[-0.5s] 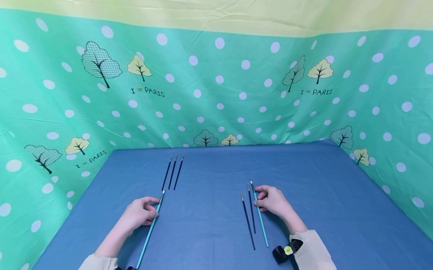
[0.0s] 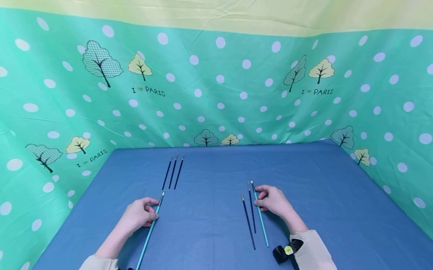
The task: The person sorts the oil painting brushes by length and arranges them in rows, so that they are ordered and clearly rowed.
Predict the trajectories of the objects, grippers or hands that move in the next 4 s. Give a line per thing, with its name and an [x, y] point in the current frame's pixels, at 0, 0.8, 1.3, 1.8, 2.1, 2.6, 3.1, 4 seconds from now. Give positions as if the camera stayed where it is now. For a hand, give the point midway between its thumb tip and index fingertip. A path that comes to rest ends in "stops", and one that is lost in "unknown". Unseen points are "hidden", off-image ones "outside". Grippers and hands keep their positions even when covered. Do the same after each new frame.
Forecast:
short dark blue paintbrush: [248, 221] [248, 221] [248, 221] [248, 221] [248, 221] [248, 221] [247, 222] [240, 219]
left hand: [154, 212] [160, 202] [192, 199] [220, 203] [236, 207] [245, 208] stops

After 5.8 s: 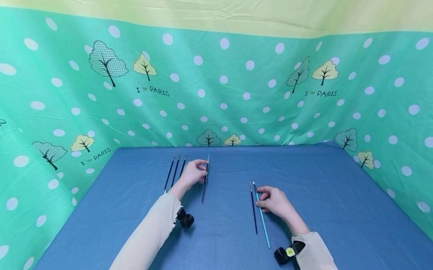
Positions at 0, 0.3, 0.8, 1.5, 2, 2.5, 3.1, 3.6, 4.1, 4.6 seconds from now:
short dark blue paintbrush: [206, 180] [199, 176] [190, 173] stops
left hand: [204, 168] [196, 166] [187, 162] [188, 165] [188, 164] [197, 166] [221, 179] [242, 193] [250, 200] [253, 202]

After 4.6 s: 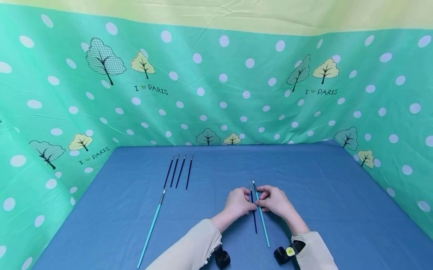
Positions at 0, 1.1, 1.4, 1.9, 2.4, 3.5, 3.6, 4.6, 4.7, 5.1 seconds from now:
short dark blue paintbrush: [253, 208] [248, 207] [245, 205] [232, 196] [216, 183] [198, 172] stops
left hand: [253, 202] [249, 201] [247, 199] [232, 188] [214, 176] [194, 168] [194, 168] [190, 169] [188, 171] [176, 177]

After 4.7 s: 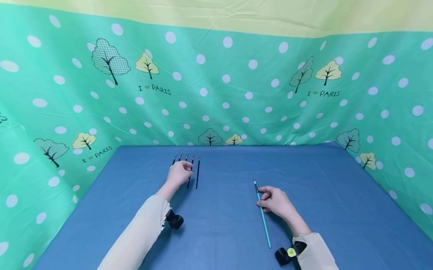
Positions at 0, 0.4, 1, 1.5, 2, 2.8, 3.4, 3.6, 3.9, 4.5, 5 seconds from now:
long teal paintbrush: [156, 221] [156, 221] [156, 221] [156, 221] [152, 227] stops
long teal paintbrush: [262, 214] [262, 214] [262, 214] [262, 214] [263, 214] [250, 216] [225, 220] [217, 222] [201, 224] [177, 226] [167, 227]
left hand: [190, 170] [178, 176] [160, 191] [158, 203] stops
right hand: [256, 198] [256, 198] [256, 198] [256, 199] [256, 198] [243, 199] [216, 202] [207, 203] [192, 204] [173, 207] [167, 207]

